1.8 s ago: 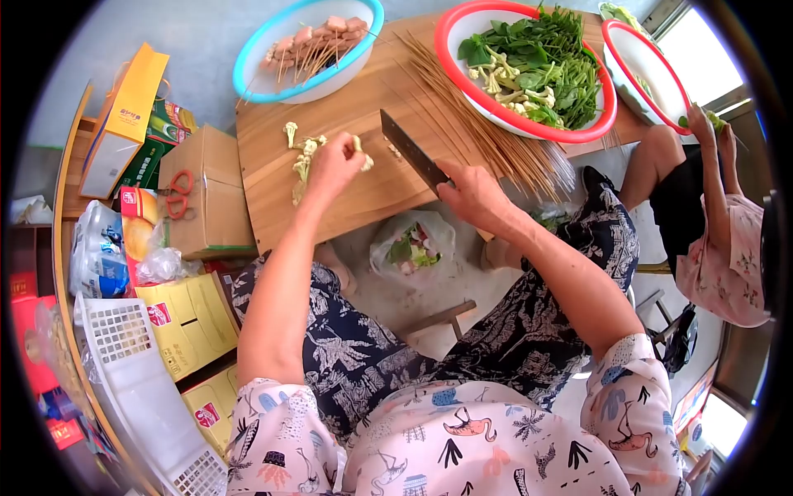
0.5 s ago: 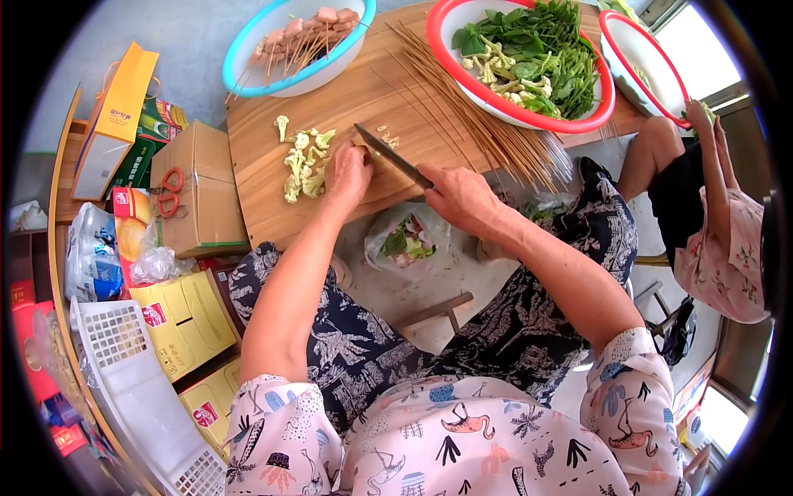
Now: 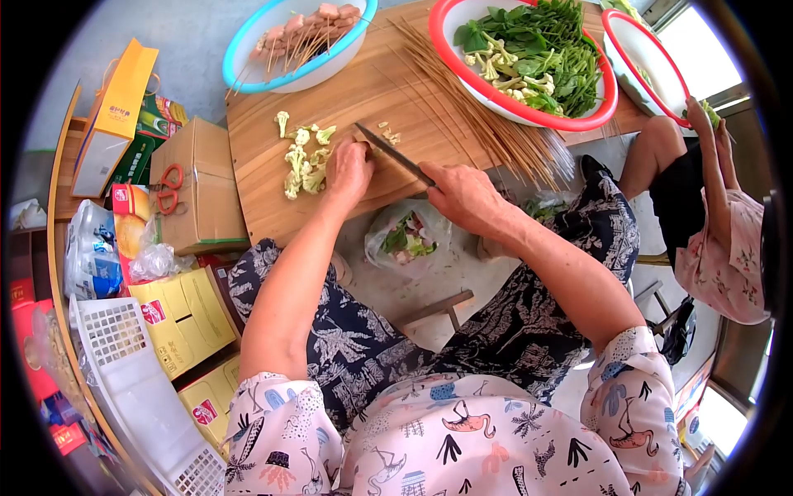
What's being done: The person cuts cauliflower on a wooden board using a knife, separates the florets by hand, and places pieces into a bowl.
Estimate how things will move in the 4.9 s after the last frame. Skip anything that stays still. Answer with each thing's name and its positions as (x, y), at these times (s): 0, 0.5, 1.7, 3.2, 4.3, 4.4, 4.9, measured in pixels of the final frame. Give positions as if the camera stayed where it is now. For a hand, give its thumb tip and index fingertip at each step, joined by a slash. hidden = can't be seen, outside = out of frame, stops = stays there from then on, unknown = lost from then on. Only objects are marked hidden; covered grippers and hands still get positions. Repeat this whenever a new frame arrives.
cleaver with wooden handle: (399, 157) (393, 158) (410, 131) (383, 145) (409, 123) (412, 122) (397, 141)
cauliflower floret: (365, 148) (364, 147) (332, 168) hidden hidden hidden hidden
cauliflower floret: (325, 134) (325, 134) (324, 131) (366, 139) (376, 171) stops
cauliflower floret: hidden hidden hidden hidden (344, 125) (360, 143) (370, 153)
left hand: (367, 162)/(368, 152) (364, 163)/(364, 156) (324, 137)/(322, 131) (367, 154)/(366, 150) (342, 132)/(340, 120) (357, 148)/(360, 133) (363, 162)/(372, 146)
right hand: (435, 189)/(436, 180) (430, 187)/(430, 180) (441, 163)/(441, 156) (420, 175)/(419, 168) (441, 158)/(442, 147) (441, 157)/(444, 148) (432, 173)/(432, 167)

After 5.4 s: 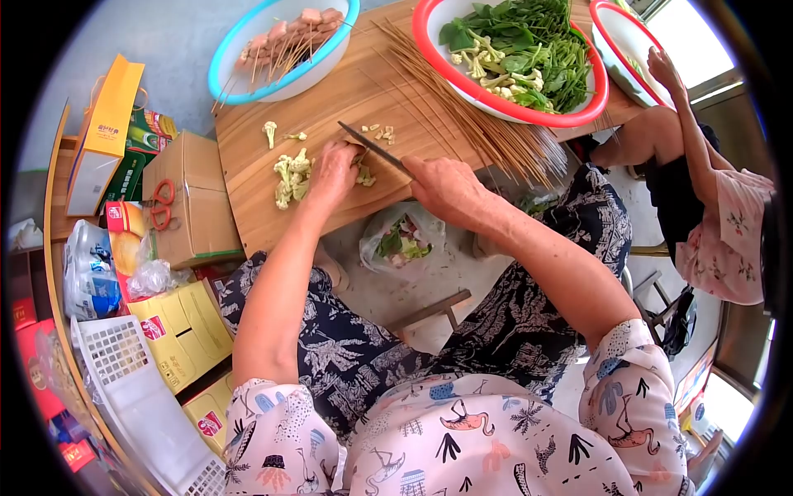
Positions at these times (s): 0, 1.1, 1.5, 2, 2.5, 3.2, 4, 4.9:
cleaver with wooden handle: (379, 151) (391, 134) (393, 131) (384, 152) (377, 153) (392, 138) (390, 140) (375, 151)
cauliflower floret: (357, 157) (347, 189) stops
small cauliflower piece: (296, 135) (345, 143) (364, 146) (359, 149) hidden hidden hidden hidden
long-stemmed cauliflower floret: (270, 131) (270, 131) (270, 131) (270, 131) (270, 131) (270, 128) (344, 146) (340, 147)
left hand: (350, 168)/(357, 153) (300, 142)/(301, 132) (350, 158)/(358, 151) (351, 160)/(359, 152) (351, 160)/(360, 152) (273, 134)/(270, 115) (343, 150)/(341, 142) (342, 153)/(343, 145)
right hand: (422, 183)/(418, 175) (422, 167)/(419, 153) (427, 164)/(429, 157) (423, 179)/(423, 173) (420, 178)/(419, 174) (428, 171)/(432, 162) (424, 172)/(428, 166) (411, 182)/(412, 171)

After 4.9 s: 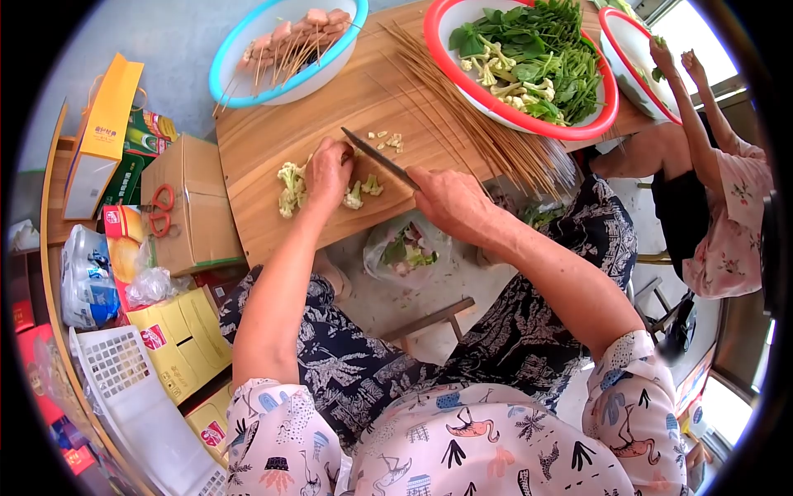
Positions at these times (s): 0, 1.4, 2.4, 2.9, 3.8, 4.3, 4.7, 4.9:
cleaver with wooden handle: (384, 161) (399, 151) (413, 162) (520, 78) (567, 50) (570, 55) (548, 60) (540, 69)
cauliflower stem trimmings: (388, 141) (388, 141) (388, 141) (388, 141) (388, 141) (388, 141) (394, 143) (403, 166)
left hand: (348, 161)/(349, 153) (352, 187)/(352, 177) (327, 119)/(340, 107) (339, 186)/(338, 162) (400, 124)/(383, 102) (378, 133)/(363, 123) (402, 142)/(397, 138) (410, 163)/(406, 162)
right hand: (421, 195)/(423, 183) (440, 182)/(425, 159) (462, 196)/(441, 174) (536, 111)/(531, 105) (583, 76)/(582, 85) (583, 73)/(589, 85) (565, 68)/(565, 69) (563, 71)/(563, 75)

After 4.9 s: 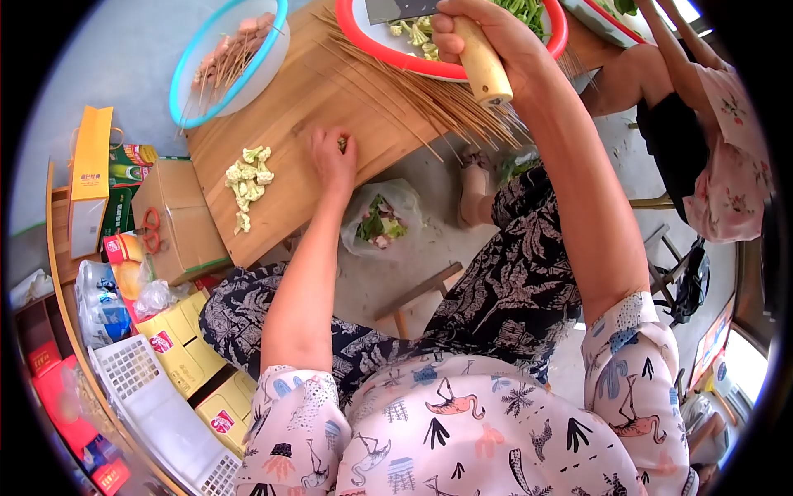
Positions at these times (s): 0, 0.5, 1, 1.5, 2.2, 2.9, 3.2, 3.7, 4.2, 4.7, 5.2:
cleaver with wooden handle: (415, 10) (413, 15) outside outside outside outside (332, 41) (328, 101) (337, 114) (353, 118) (347, 133)
cauliflower stem trimmings: (342, 144) (361, 214) hidden hidden hidden hidden hidden hidden hidden hidden hidden
handful of cauliflower florets: hidden hidden (439, 30) (439, 30) (446, 29) (290, 84) (257, 147) (242, 159) (237, 163) stops
thin-stemmed cauliflower floret: hidden hidden hidden hidden hidden hidden hidden hidden (295, 137) (324, 133) (322, 135)
left hand: (351, 139)/(347, 139) (369, 207)/(366, 200) (337, 46)/(341, 36) (431, 59)/(424, 31) (432, 67)/(436, 48) (307, 95)/(312, 69) (277, 157)/(279, 137) (268, 152)/(271, 140) (290, 139)/(292, 130) (324, 138)/(322, 130) (323, 136)/(322, 130)
right hand: (444, 3)/(445, 7) (439, 5)/(440, 10) outside outside outside (451, 10)/outside (367, 81)/(350, 65) (363, 129)/(359, 123) (370, 143)/(370, 134) (389, 149)/(386, 129) (387, 160)/(389, 148)

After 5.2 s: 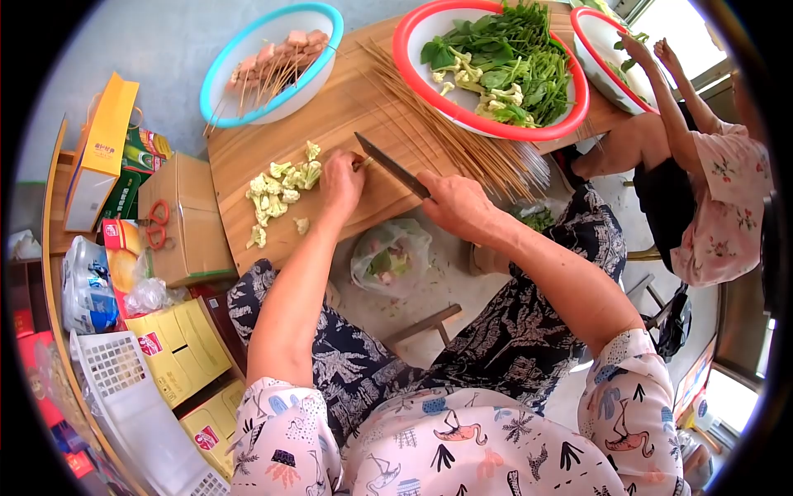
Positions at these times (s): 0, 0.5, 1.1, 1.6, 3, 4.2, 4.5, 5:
cleaver with wooden handle: (395, 169) (396, 169) (387, 164) (390, 165) (403, 162) (382, 176) (377, 173) (359, 167)
thin-stemmed cauliflower floret: (359, 165) (359, 165) (331, 184) hidden hidden hidden hidden hidden
left hand: (360, 166)/(359, 160) (360, 166)/(360, 161) (332, 188)/(332, 181) (319, 178)/(320, 156) (349, 184)/(351, 166) (358, 175)/(351, 174) (357, 176)/(350, 174) (352, 177)/(349, 171)
right hand: (430, 201)/(432, 189) (431, 201)/(432, 193) (418, 193)/(420, 188) (423, 194)/(425, 188) (433, 192)/(435, 185) (419, 206)/(421, 200) (416, 203)/(416, 201) (404, 197)/(400, 192)

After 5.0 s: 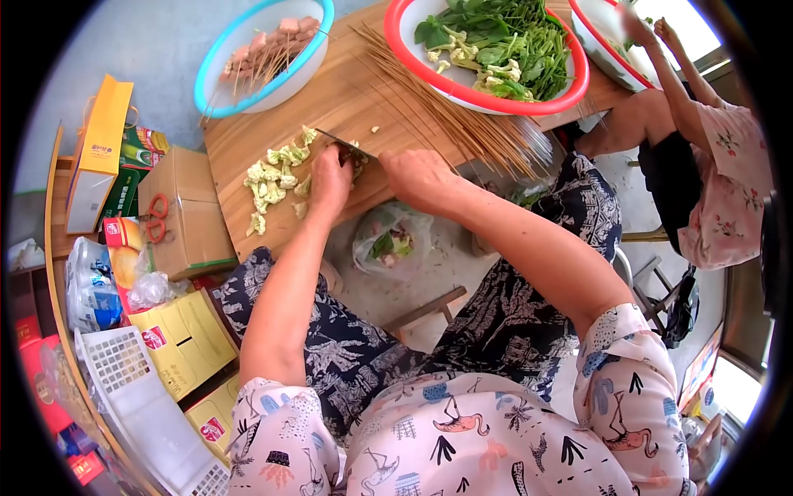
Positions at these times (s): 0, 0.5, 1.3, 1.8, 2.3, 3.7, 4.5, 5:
cleaver with wooden handle: (352, 148) (384, 127) (380, 134) (376, 136) (380, 120) (401, 138) (388, 143) (396, 122)
cauliflower floret: (307, 135) (307, 133) (349, 134) (349, 135) hidden hidden hidden hidden
cauliflower floret: hidden hidden hidden hidden hidden (372, 144) (371, 147) (354, 153)
left hand: (347, 159)/(344, 153) (313, 141)/(309, 141) (345, 147)/(356, 139) (345, 149)/(353, 145) (314, 138)/(320, 128) (369, 158)/(368, 146) (366, 160)/(364, 148) (351, 165)/(351, 152)
right hand: (399, 175)/(395, 170) (419, 154)/(420, 150) (418, 164)/(419, 160) (414, 166)/(415, 160) (415, 147)/(414, 143) (433, 171)/(437, 158) (427, 170)/(429, 169) (426, 150)/(430, 145)

